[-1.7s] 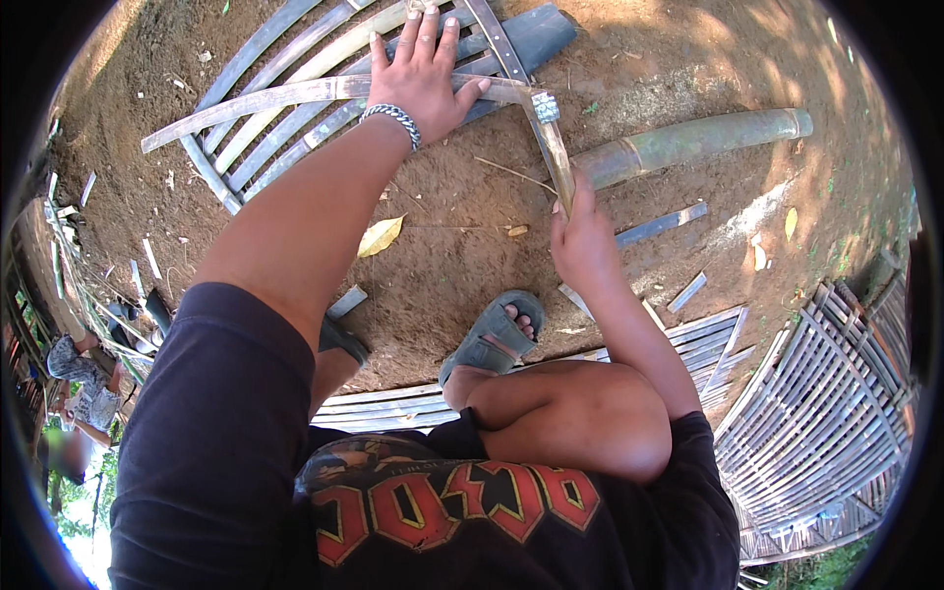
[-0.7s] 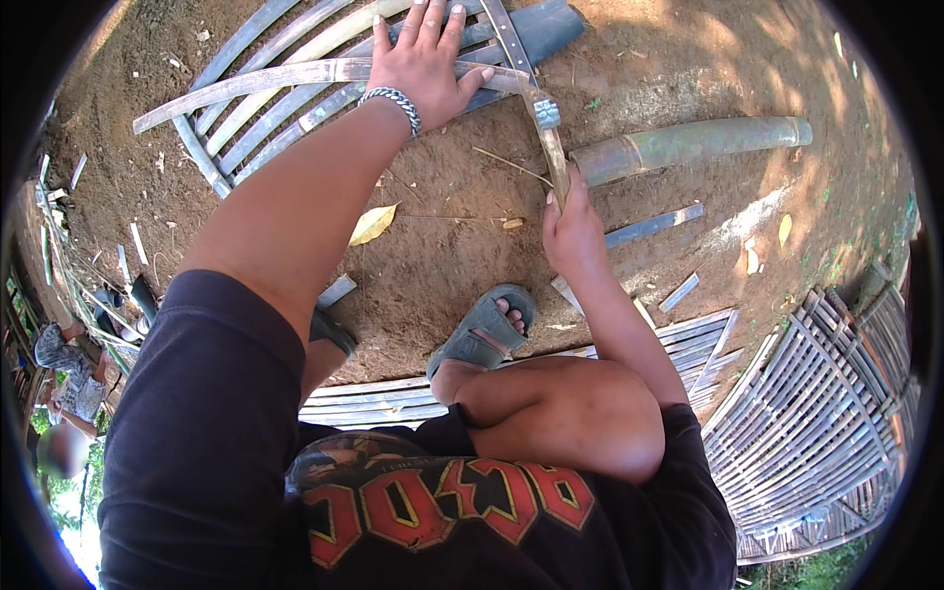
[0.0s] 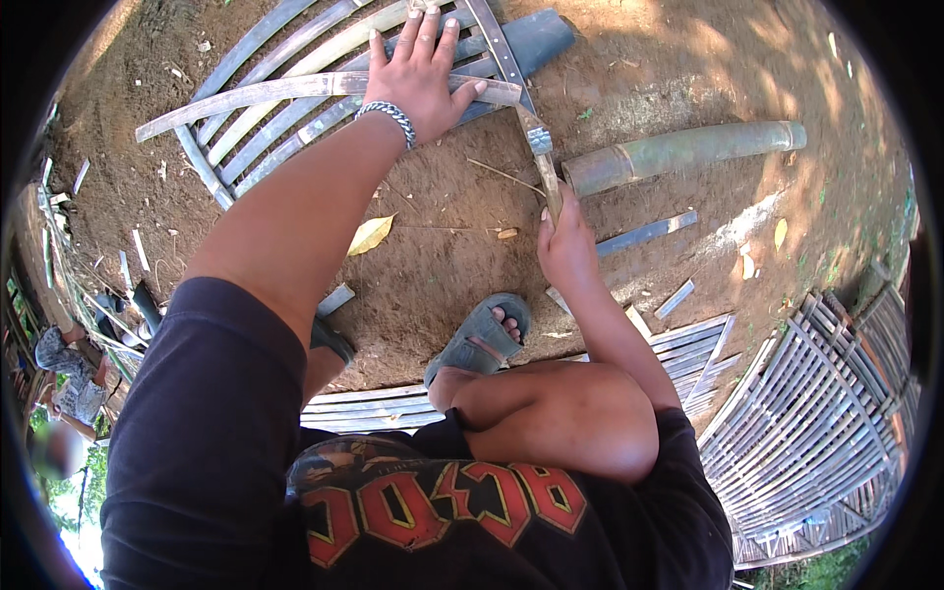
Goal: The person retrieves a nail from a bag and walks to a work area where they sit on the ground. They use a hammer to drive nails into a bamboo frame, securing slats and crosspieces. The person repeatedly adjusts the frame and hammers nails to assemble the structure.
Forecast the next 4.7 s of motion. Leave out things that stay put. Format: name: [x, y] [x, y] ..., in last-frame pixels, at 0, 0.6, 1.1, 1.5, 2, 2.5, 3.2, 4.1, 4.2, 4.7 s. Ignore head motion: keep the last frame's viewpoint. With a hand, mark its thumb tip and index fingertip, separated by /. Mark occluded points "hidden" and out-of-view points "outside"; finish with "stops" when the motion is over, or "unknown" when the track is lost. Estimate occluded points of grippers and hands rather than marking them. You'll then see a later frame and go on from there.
wooden-handled hatchet hammer: [544, 167] [556, 171] [544, 151] [546, 147] [576, 140] [625, 179] [391, 112] [226, 87] [217, 68] [154, 109]
long loose bamboo slat: [330, 84] [329, 83] [327, 83] [325, 83] [323, 82] [295, 84] [285, 84] [288, 94] [274, 96] [305, 94]
right hand: [544, 215]/[559, 178] [549, 222]/[568, 188] [546, 209]/[561, 172] [546, 209]/[562, 171] [563, 204]/[581, 167] [607, 245]/[624, 209] [397, 201]/[407, 151] [221, 148]/[247, 98] [216, 130]/[241, 86] [192, 117]/[196, 98]

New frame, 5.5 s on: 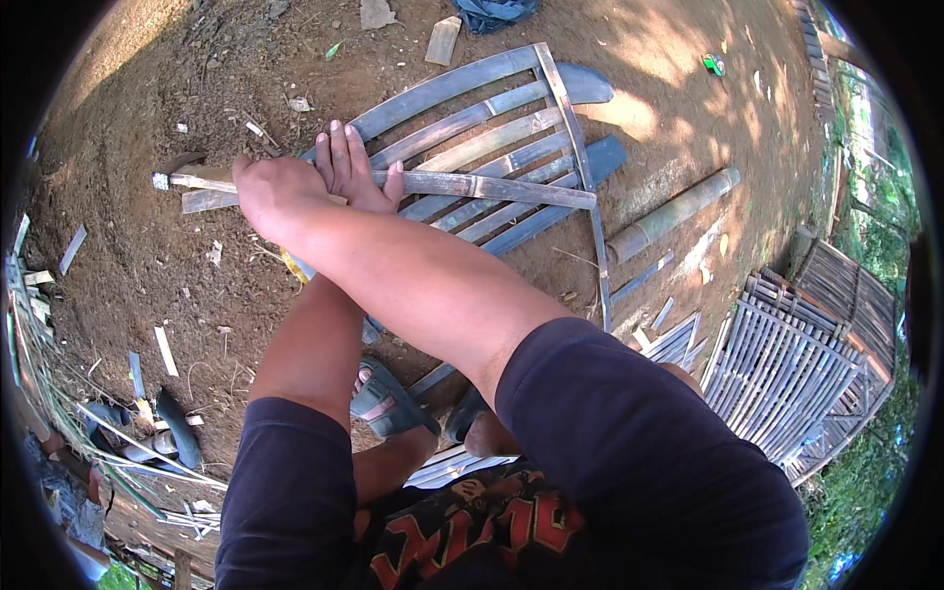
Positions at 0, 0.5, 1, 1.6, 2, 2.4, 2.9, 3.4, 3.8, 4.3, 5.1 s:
wooden-handled hatchet hammer: [199, 178] [201, 179] [243, 110] [217, 144] [220, 150] [220, 154] [297, 75] [386, 206] [293, 193] stops
long loose bamboo slat: [416, 184] [414, 182] [445, 179] [427, 181] [426, 182] [426, 183] [308, 180] [436, 186] [411, 178] stops
right hand: [256, 187]/[256, 175] [259, 186]/[259, 174] [288, 165]/[301, 140] [276, 190]/[277, 171] [280, 185]/[278, 170] [281, 186]/[280, 173] [318, 159]/[329, 134] [414, 289]/[403, 239] [340, 264]/[328, 191] [339, 265]/[329, 192] [333, 267]/[322, 189]

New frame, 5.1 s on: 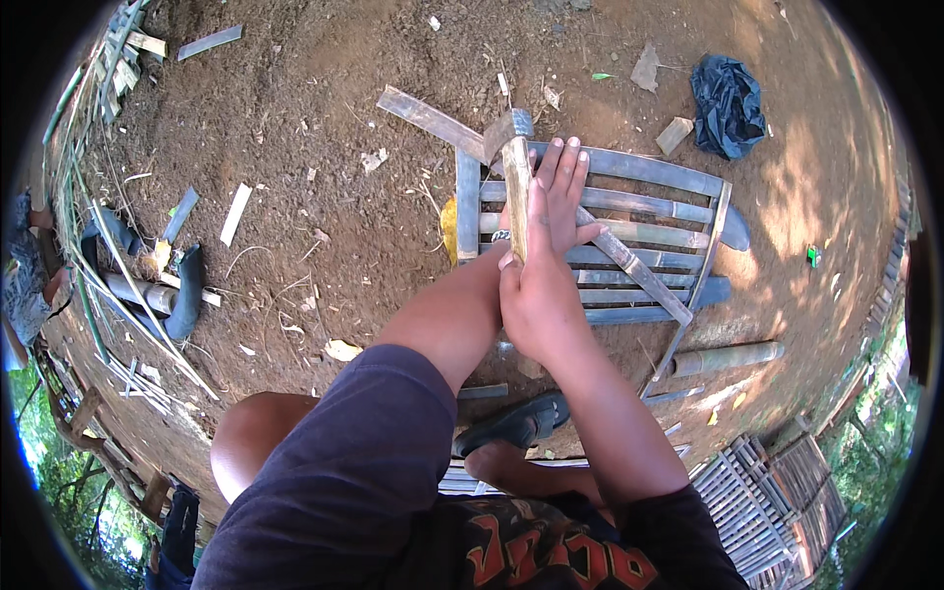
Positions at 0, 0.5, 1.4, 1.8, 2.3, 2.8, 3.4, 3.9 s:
wooden-handled hatchet hammer: [516, 171] [516, 170] [518, 173] [517, 187] [524, 209] [516, 183] [664, 266] [738, 335]
long loose bamboo slat: [585, 221] [585, 222] [585, 216] [585, 219] [587, 219] [585, 217] [524, 166] [559, 204]
right hand: [513, 259]/[547, 186] [514, 257]/[547, 185] [517, 268]/[547, 193] [518, 279]/[547, 204] [524, 298]/[550, 226] [515, 274]/[545, 198] [625, 313]/[677, 272] [707, 378]/[748, 352]

